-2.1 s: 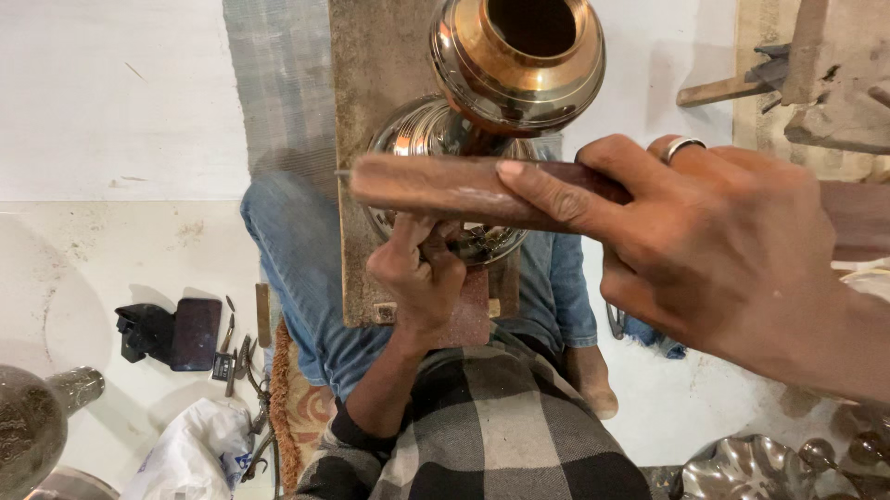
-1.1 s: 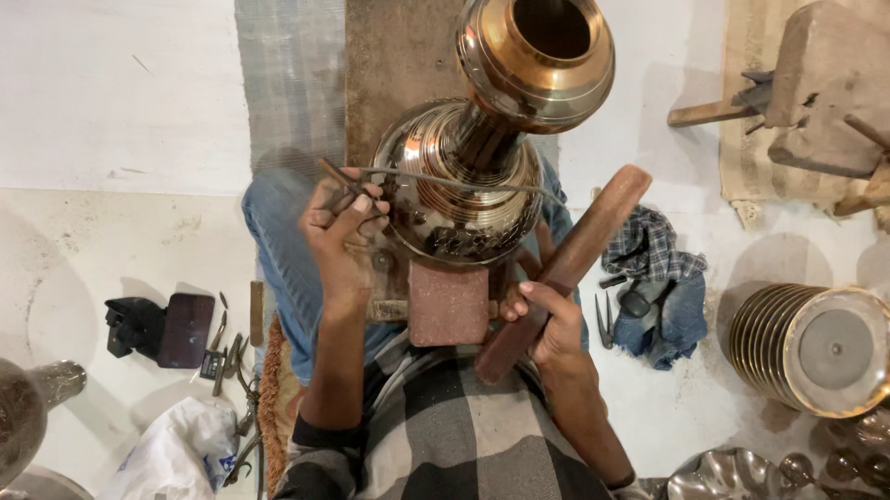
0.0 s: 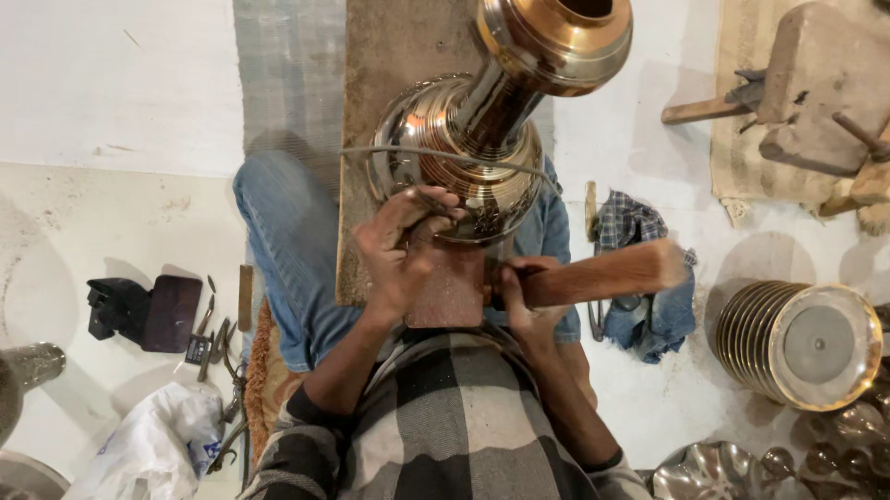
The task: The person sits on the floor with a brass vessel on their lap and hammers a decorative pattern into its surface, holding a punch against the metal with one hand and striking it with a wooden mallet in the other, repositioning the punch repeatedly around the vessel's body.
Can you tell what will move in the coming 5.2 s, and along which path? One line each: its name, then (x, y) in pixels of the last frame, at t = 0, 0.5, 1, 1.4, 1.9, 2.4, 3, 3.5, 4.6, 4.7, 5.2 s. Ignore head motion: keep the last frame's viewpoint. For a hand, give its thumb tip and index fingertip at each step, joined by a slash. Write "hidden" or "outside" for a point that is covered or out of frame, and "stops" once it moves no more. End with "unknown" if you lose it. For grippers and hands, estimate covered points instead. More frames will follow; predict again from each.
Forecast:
flat wooden mallet stick: (584, 279) (560, 262) (522, 235) (483, 220) (465, 222) (477, 229) (540, 261) (553, 301) (528, 273) (546, 278) (533, 276)
small metal engraving punch: (448, 206) (498, 329) (446, 208) hidden hidden hidden hidden (493, 237) (463, 214) (460, 212) (483, 239)
left hand: (441, 209)/(447, 189) (478, 326)/(516, 322) (428, 201)/(439, 187) (441, 224)/(438, 202) (439, 224)/(439, 215) (444, 229)/(434, 214) (472, 230)/(488, 221) (475, 233)/(503, 233) (467, 248)/(476, 228) (451, 227)/(470, 196) (470, 241)/(497, 229)
right hand: (510, 266)/(522, 254) (499, 327)/(503, 289) (510, 292)/(521, 245) (542, 282)/(532, 207) (537, 216)/(470, 197) (555, 265)/(532, 223) (564, 312)/(578, 263) (530, 328)/(570, 299) (564, 328)/(572, 286) (552, 326)/(582, 279) (527, 331)/(554, 286)

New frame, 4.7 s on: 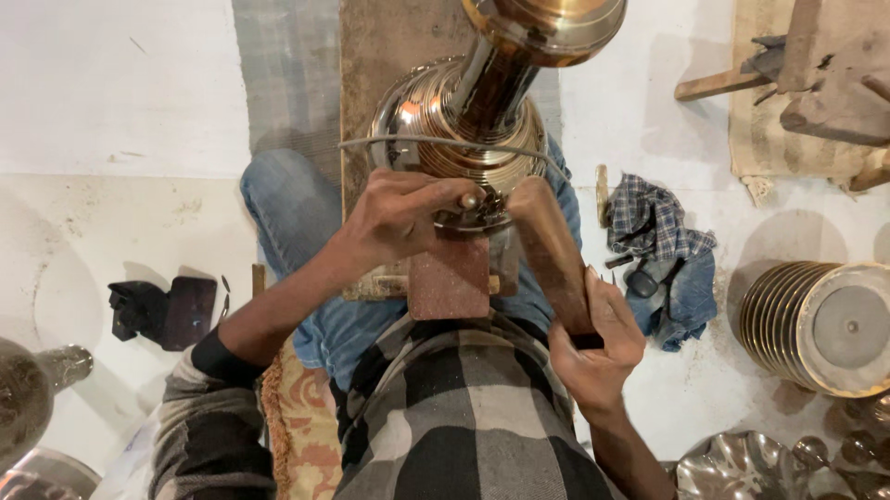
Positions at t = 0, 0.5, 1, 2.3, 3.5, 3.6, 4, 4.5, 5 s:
flat wooden mallet stick: (556, 267) (544, 266) (572, 274) (578, 198) (561, 233) (521, 226) (484, 183) (489, 186) (542, 206)
small metal engraving punch: (464, 203) (489, 230) (489, 233) hidden hidden hidden hidden hidden hidden
left hand: (457, 218)/(474, 185) (476, 232)/(504, 219) (477, 228)/(501, 217) (429, 215)/(415, 201) (450, 237)/(435, 212) (442, 229)/(427, 198) (416, 213)/(424, 200) (427, 219)/(430, 217) (431, 217)/(444, 207)
right hand: (564, 315)/(594, 266) (540, 322)/(566, 275) (571, 304)/(605, 272) (538, 208)/(456, 185) (572, 248)/(504, 218) (570, 251)/(512, 207) (576, 226)/(520, 157) (571, 214)/(488, 163) (582, 238)/(540, 188)

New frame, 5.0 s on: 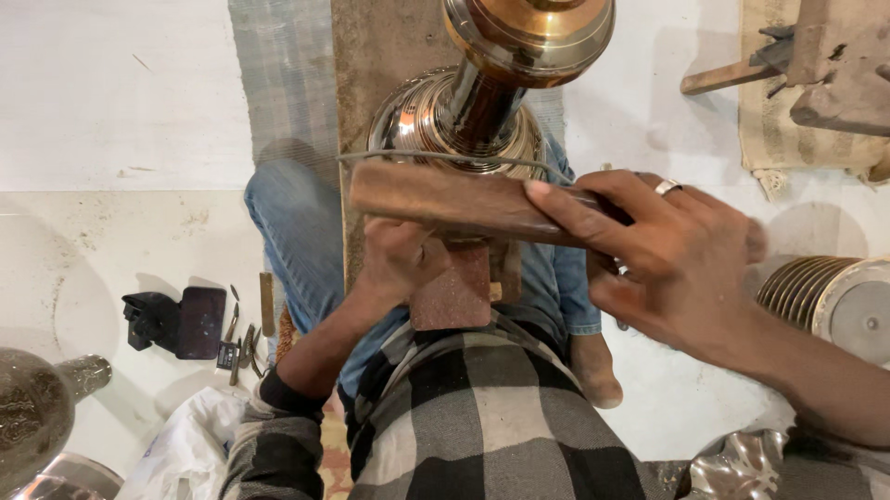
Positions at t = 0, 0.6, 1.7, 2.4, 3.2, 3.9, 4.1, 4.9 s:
flat wooden mallet stick: (542, 212) (568, 244) (552, 266) (532, 211) (545, 282) (552, 272) (555, 250) (596, 262)
small metal engraving punch: hidden (488, 210) (472, 238) (492, 239) (514, 240) hidden hidden hidden
left hand: (433, 223)/(446, 213) (472, 239)/(493, 200) (479, 248)/(496, 212) (455, 239)/(441, 221) (481, 215)/(533, 224) (482, 242)/(493, 222) (455, 230)/(471, 208) (462, 251)/(438, 223)
right hand: (584, 243)/(539, 196) (585, 309)/(606, 247) (582, 311)/(591, 280) (607, 237)/(568, 192) (533, 324)/(567, 276) (577, 321)/(592, 278) (604, 300)/(598, 248) (604, 286)/(572, 245)

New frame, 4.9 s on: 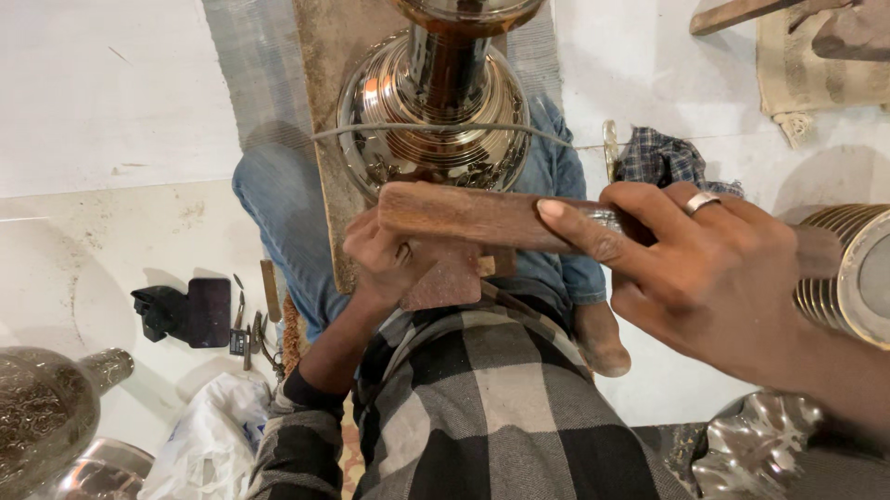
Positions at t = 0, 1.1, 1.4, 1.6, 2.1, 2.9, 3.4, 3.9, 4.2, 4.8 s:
flat wooden mallet stick: (591, 229) (531, 228) (531, 241) (522, 222) (534, 242) (591, 261) (568, 190) (614, 208) (604, 218) (564, 192)
small metal engraving punch: hidden hidden hidden hidden (487, 205) (490, 213) (446, 189) hidden hidden hidden
left hand: (454, 226)/(427, 199) (455, 207)/(442, 202) (456, 219)/(445, 191) (465, 226)/(446, 176) (448, 192)/(502, 182) (459, 202)/(506, 194) (415, 202)/(440, 169) (416, 205)/(418, 196) (439, 223)/(431, 202) (412, 201)/(415, 193)
right hand: (602, 254)/(563, 213) (578, 232)/(538, 209) (582, 256)/(566, 221) (580, 275)/(578, 214) (518, 296)/(550, 239) (555, 298)/(580, 261) (612, 252)/(622, 173) (620, 218)/(526, 174) (601, 233)/(515, 199) (617, 218)/(536, 167)

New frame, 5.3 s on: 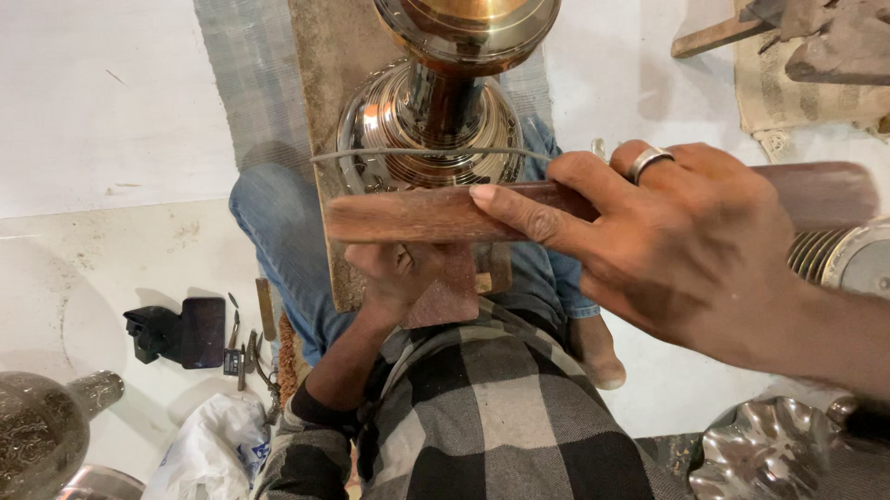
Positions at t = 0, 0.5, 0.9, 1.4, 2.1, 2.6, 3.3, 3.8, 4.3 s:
flat wooden mallet stick: (591, 208) (493, 219) (622, 162) (587, 225) (559, 279) (564, 289) (581, 292) (594, 254) (598, 194)
small metal engraving punch: hidden hidden (381, 160) (482, 210) (496, 219) (492, 235) (491, 240) (468, 208) hidden
left hand: (427, 223)/(413, 203) (433, 235)/(424, 219) (390, 175)/(386, 161) (434, 204)/(492, 191) (487, 217)/(516, 212) (468, 223)/(497, 233) (472, 222)/(506, 228) (409, 200)/(472, 184) (407, 209)/(424, 178)
right hand: (572, 215)/(483, 189) (538, 225)/(480, 189) (577, 224)/(613, 153) (542, 268)/(556, 251) (531, 292)/(541, 291) (520, 285)/(533, 286) (528, 264)/(540, 270) (575, 266)/(585, 259) (621, 225)/(626, 194)

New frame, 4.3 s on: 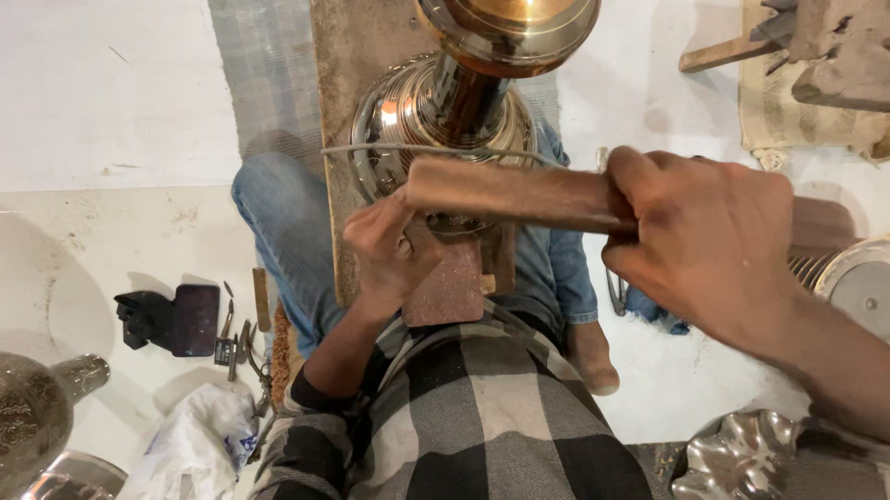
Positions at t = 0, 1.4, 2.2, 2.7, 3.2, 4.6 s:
flat wooden mallet stick: (605, 203) (565, 276) (596, 270) (573, 231) (561, 166) (588, 277)
small metal engraving punch: hidden (500, 207) (505, 225) (481, 207) (436, 196) (498, 233)
left hand: (413, 207)/(431, 177) (489, 229)/(521, 195) (491, 242)/(522, 218) (456, 207)/(483, 195) (417, 209)/(435, 188) (482, 229)/(515, 223)
right hand: (626, 234)/(633, 204) (536, 289)/(547, 289) (557, 277)/(568, 279) (588, 267)/(598, 255) (625, 217)/(631, 173) (575, 275)/(581, 272)

